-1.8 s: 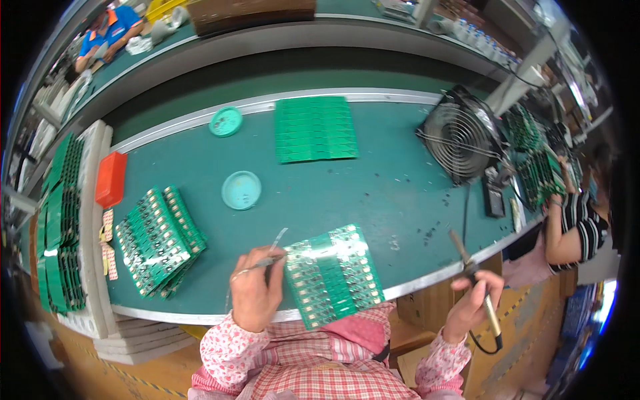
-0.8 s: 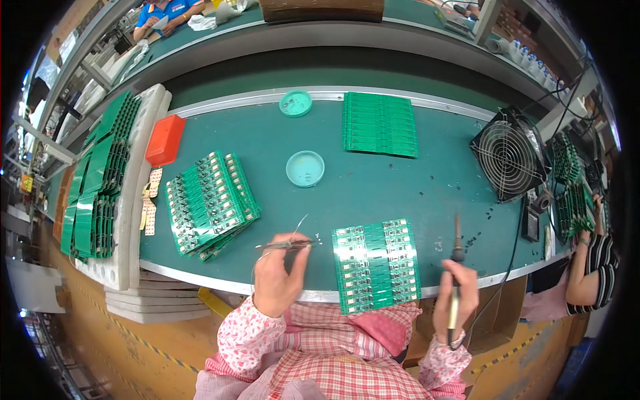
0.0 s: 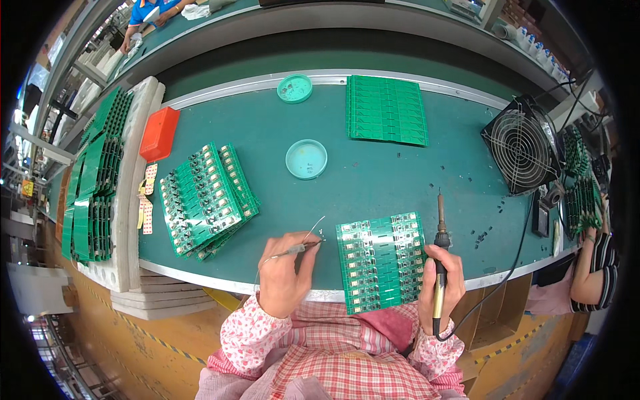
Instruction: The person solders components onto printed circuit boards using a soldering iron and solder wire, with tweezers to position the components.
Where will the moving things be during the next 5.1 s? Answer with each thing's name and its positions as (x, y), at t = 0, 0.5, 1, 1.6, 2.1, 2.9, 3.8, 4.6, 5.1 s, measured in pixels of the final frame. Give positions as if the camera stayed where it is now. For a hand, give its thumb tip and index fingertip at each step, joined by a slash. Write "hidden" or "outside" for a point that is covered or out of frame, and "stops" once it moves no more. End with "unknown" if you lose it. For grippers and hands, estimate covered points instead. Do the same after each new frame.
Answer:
soldering iron: (441, 265) (441, 265) (441, 265) (430, 291) (416, 280) (409, 285) (408, 292) (409, 254) (416, 258)
metal tweezers: (297, 249) (309, 249) (317, 250) (320, 251) (322, 252) hidden (324, 253) (288, 251) (301, 251)
solder wire: (291, 250) (305, 248) (312, 249) (317, 250) (314, 251) hidden (313, 252) (284, 250) (294, 252)
left hand: (310, 249)/(312, 241) (326, 250)/(327, 242) (333, 249)/(337, 240) stops
right hand: (428, 261)/(434, 249) (427, 262)/(434, 250) (426, 263)/(433, 251) (421, 286)/(425, 275) (404, 285)/(407, 272) (394, 280)/(394, 274) (387, 288)/(393, 282) (385, 266)/(399, 238) (393, 265)/(409, 243)

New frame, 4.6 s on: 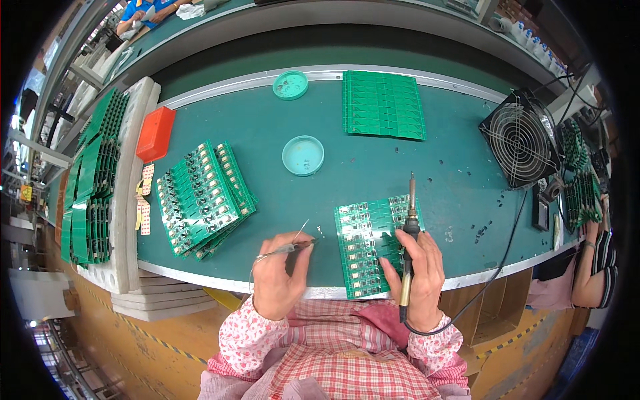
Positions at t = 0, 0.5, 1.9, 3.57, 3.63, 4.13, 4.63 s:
soldering iron: (409, 250) (416, 254) (429, 282) (412, 274) (412, 274) (410, 279) (405, 278)
metal tweezers: (286, 249) (299, 248) (321, 240) (326, 245) stops
solder wire: (282, 248) (292, 249) (310, 244) stops
left hand: (304, 248)/(303, 241) (314, 248)/(315, 240) (334, 242)/(336, 233) stops
right hand: (385, 262)/(399, 234) (393, 261)/(408, 238) (414, 279)/(424, 272) (396, 273)/(405, 267) (397, 274)/(405, 268) (399, 272)/(402, 269) (389, 271)/(393, 267)

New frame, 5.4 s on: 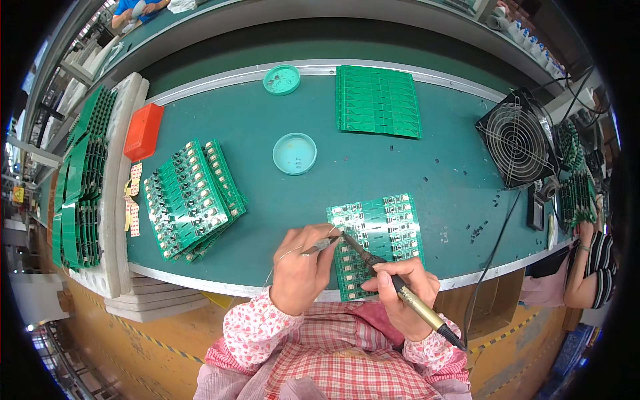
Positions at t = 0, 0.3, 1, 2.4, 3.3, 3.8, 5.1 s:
soldering iron: (398, 285) (399, 283) (405, 264) (437, 256) (436, 256) (435, 259) (411, 288)
metal tweezers: (320, 245) (318, 245) (314, 243) (281, 243) (286, 245) (311, 251) hidden
solder wire: (304, 246) (303, 246) (300, 246) (275, 244) (279, 246) (301, 253) hidden
right hand: (373, 276)/(380, 267) (374, 273)/(382, 266) (385, 259)/(394, 246) (416, 254)/(432, 237) (415, 254)/(429, 240) (415, 255)/(430, 242) (393, 287)/(398, 276)

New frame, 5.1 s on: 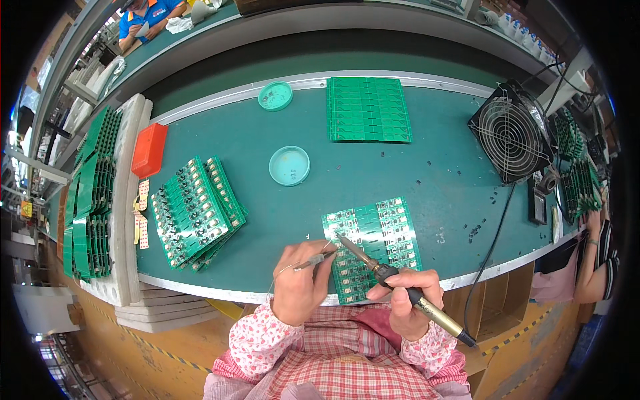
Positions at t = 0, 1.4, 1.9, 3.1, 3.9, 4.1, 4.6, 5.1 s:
soldering iron: (405, 289) (393, 298) (415, 289) (413, 244) (412, 249) stops
metal tweezers: hidden (317, 261) (317, 260) (278, 258) (280, 246) (280, 246) (285, 249) (309, 247)
solder wire: hidden (305, 263) (305, 262) (281, 256) (279, 245) (279, 245) (285, 249) (302, 248)
green circuit board panel: (372, 251) (370, 251) (371, 252) (367, 235) stops
right hand: (387, 289)/(392, 278) (373, 292)/(378, 285) (395, 288)/(401, 281) (387, 263)/(395, 244) unknown

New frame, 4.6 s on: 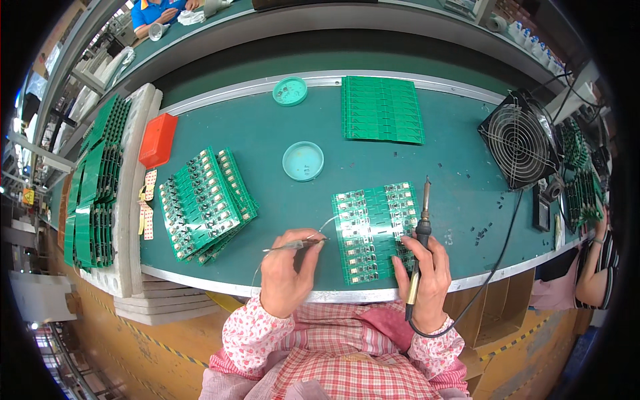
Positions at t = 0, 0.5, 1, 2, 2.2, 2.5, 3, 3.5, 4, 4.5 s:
soldering iron: (420, 250) (419, 251) (418, 251) (425, 279) (422, 280) (417, 279) (406, 279) (402, 284) (411, 286) (424, 282)
metal tweezers: (295, 245) (319, 243) stops
solder wire: (295, 245) (312, 244) (314, 244) (314, 244) stops
left hand: (312, 246)/(313, 240) (332, 245)/(333, 238) stops
right hand: (398, 262)/(407, 240) (396, 261)/(406, 239) (396, 262)/(406, 240) (411, 284)/(415, 271) (409, 285)/(412, 272) (403, 275)/(403, 268) (391, 274)/(393, 268) (382, 279)/(387, 274) (392, 280)/(397, 272) (414, 275)/(415, 270)

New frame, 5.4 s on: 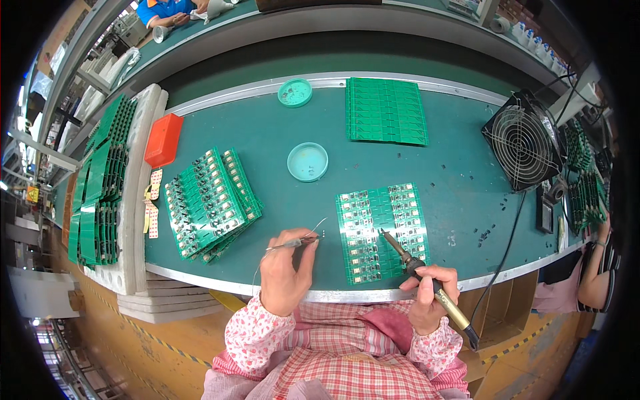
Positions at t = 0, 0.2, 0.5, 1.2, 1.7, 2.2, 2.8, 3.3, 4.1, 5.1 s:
soldering iron: (428, 281) (428, 281) (427, 281) (428, 284) (426, 283) (426, 284) (426, 295) (424, 294) (412, 290) (422, 290)
metal tweezers: (292, 244) (291, 244) (295, 245) (321, 254) (325, 255) (327, 258) stops
solder wire: (290, 244) (290, 244) (292, 245) (312, 254) stops
left hand: (309, 244)/(308, 236) (309, 245)/(308, 238) (310, 245)/(310, 238) (335, 255)/(338, 246) (338, 255)/(341, 245) stops
right hand: (421, 278)/(420, 271) (422, 277)/(421, 271) (421, 278)/(420, 272) (419, 277)/(419, 270) (416, 277)/(417, 271) (418, 280)/(418, 272) (416, 299)/(419, 287) (414, 296)/(417, 285) (397, 283)/(400, 280) (411, 285)/(412, 279)

